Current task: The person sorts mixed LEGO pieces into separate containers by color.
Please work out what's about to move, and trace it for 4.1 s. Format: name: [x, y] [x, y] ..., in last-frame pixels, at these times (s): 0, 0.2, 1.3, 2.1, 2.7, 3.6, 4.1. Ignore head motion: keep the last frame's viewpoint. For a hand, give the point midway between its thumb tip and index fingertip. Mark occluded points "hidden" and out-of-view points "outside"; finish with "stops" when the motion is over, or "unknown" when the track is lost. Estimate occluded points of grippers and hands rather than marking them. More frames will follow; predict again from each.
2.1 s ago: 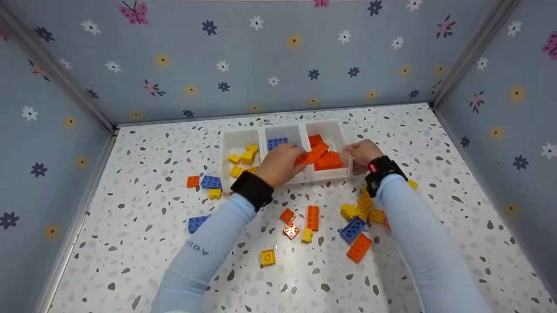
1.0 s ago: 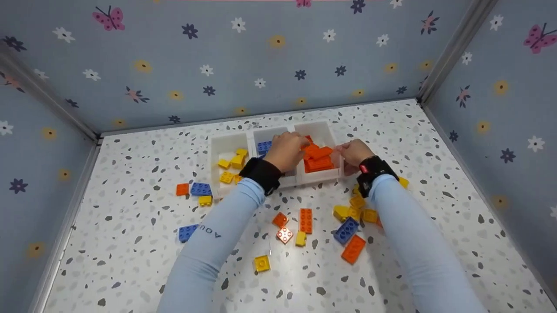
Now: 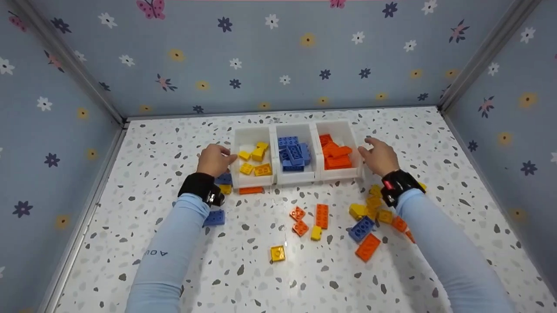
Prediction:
yellow LEGO brick: [358, 210] [358, 210] [306, 175] [251, 169] [256, 170] stops
square yellow LEGO brick: [423, 186] [423, 186] [423, 186] [423, 186] [420, 186] [416, 186] [333, 148]
right hand: [355, 141] [354, 158] [299, 171] [246, 165] [343, 151] [403, 182] [319, 146]

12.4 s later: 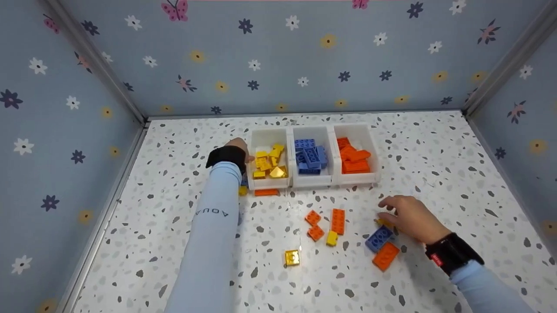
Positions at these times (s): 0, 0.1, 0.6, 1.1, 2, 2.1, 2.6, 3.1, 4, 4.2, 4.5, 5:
square yellow LEGO piece: [384, 222] [384, 222] [384, 215] [362, 193] [271, 162] [271, 162] hidden hidden hidden hidden hidden hidden
blue LEGO brick: [245, 181] [245, 181] [245, 181] [245, 181] [245, 181] [245, 181] [245, 181] [245, 181] [238, 179] [238, 180] [238, 182] [227, 166]
left hand: [244, 156] [244, 156] [244, 156] [244, 156] [244, 157] [244, 157] [244, 153] [245, 155] [227, 170] [229, 174] [229, 179] [222, 166]
right hand: [371, 207] [371, 208] [370, 214] [349, 192] [262, 162] [262, 162] [319, 135] [369, 147] stops

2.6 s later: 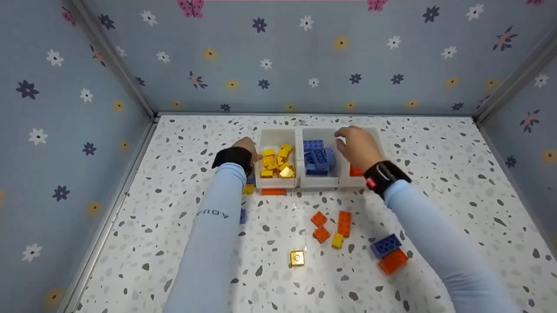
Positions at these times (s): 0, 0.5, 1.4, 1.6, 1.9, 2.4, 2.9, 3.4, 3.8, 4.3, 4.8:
blue LEGO brick: [251, 179] [251, 179] [245, 177] [246, 178] [245, 180] [236, 164] [320, 170] [324, 167] [320, 172] stops
left hand: [252, 152] [254, 154] [235, 168] [237, 172] [237, 177] [231, 164] [309, 167] [310, 163] [296, 168] [235, 209] [238, 207]
right hand: [329, 137] [378, 150] [381, 153] stops

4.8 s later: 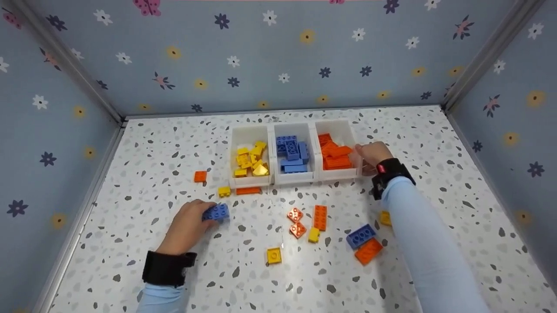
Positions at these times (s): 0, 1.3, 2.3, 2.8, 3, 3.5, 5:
blue LEGO brick: [216, 212] [297, 156] stops
small square orange LEGO brick: [200, 177] [200, 177] [200, 177] [201, 176] [203, 176] [262, 141] [337, 156]
left hand: [211, 209] [292, 157] [208, 152] [196, 173] [197, 171] [257, 139] [258, 174]

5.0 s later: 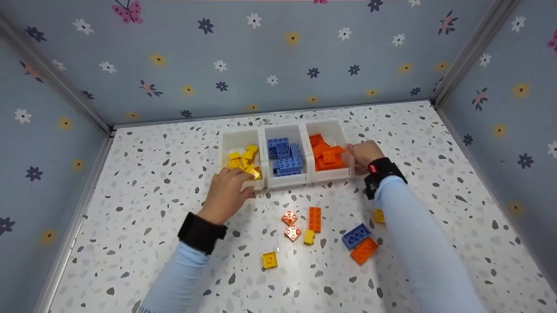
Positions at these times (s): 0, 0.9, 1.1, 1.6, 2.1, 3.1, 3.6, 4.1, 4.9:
small yellow LEGO brick: hidden [218, 201] [220, 207] [223, 172] [233, 157] hidden hidden hidden hidden
long orange LEGO plate: [314, 219] [314, 219] [314, 219] [314, 219] [314, 219] [314, 219] [314, 219] [315, 219] [325, 152]
left hand: [249, 179] [213, 198] [214, 203] [219, 171] [230, 154] [215, 152] stops
right hand: [344, 146] [344, 145] [344, 145] [344, 146] [344, 146] [343, 146] [318, 174] [301, 226] [311, 154]

